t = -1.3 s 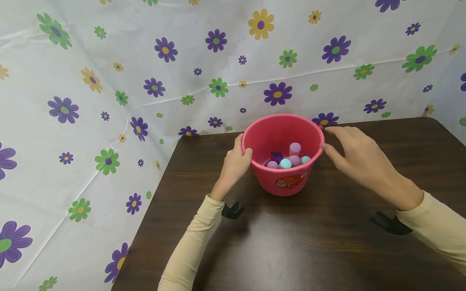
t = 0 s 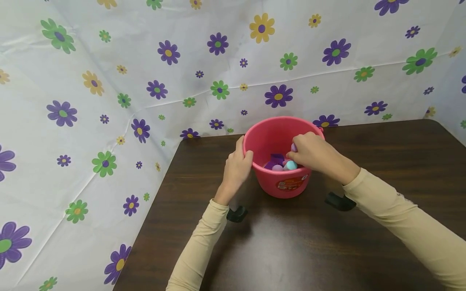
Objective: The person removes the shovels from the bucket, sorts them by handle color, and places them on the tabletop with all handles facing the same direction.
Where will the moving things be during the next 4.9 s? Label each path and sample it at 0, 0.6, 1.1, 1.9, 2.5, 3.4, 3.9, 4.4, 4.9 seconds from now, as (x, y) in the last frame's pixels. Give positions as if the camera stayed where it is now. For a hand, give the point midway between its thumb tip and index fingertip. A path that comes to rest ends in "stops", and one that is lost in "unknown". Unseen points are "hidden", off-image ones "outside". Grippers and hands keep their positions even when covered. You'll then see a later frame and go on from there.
light blue toy shovel: (307, 161) (307, 161) (307, 161) (307, 161) hidden hidden hidden (298, 170) (304, 163)
pink-handled toy shovel: (293, 150) (292, 149) (294, 152) (294, 153) (292, 154) (291, 153) (283, 150) stops
right hand: (291, 157) (292, 154) (288, 152) (289, 153) (290, 153) (288, 160) (289, 168) (292, 173) (297, 165)

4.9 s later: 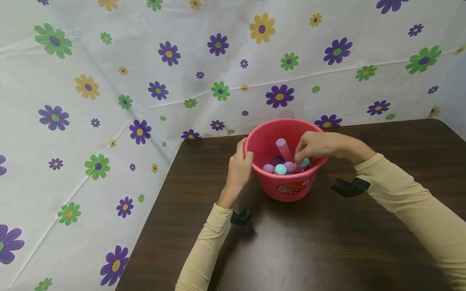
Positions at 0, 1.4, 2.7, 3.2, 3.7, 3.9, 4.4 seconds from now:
light blue toy shovel: (305, 163) (306, 158) (318, 153) (321, 152) (323, 151) (324, 149) (330, 144)
right hand: (298, 165) (305, 150) (328, 124) (334, 121) (337, 118) (339, 115) (348, 111)

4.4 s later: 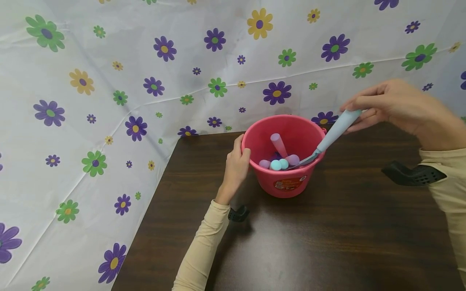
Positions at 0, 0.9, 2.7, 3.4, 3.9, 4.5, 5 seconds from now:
light blue toy shovel: (327, 141) (339, 118) (361, 104) (362, 113) (362, 117) (362, 123) (359, 125)
right hand: (345, 108) (375, 88) (406, 91) (402, 102) (399, 107) (393, 115) (391, 119)

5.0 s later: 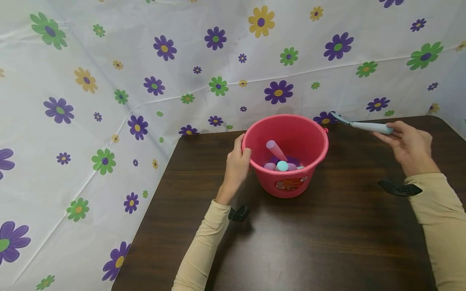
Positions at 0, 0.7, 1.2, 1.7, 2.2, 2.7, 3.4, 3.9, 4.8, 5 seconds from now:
light blue toy shovel: (362, 125) (360, 130) (361, 134) (358, 136) (349, 138) (347, 139) stops
right hand: (395, 120) (388, 126) (387, 128) (383, 132) (369, 142) unknown

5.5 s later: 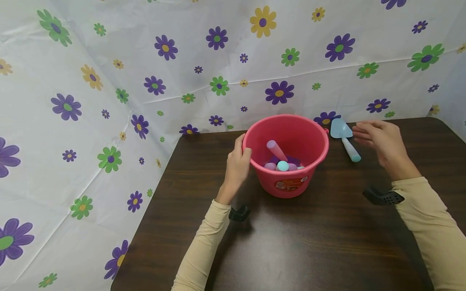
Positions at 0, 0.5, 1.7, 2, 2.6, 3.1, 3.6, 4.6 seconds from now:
right hand: (358, 122) (343, 120) (289, 153) (286, 155) (279, 160) (277, 161) (275, 163) (278, 160)

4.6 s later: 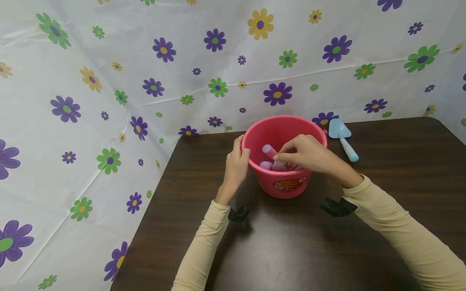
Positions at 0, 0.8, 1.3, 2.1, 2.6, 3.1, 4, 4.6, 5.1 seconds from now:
light blue toy shovel: (279, 165) (280, 163) (281, 162) (281, 163) (281, 163) (282, 163) (284, 161) (284, 151) (290, 147)
right hand: (276, 161) (281, 152) (283, 151) (279, 155) (281, 156) (284, 152) (289, 147) (300, 136) (311, 128)

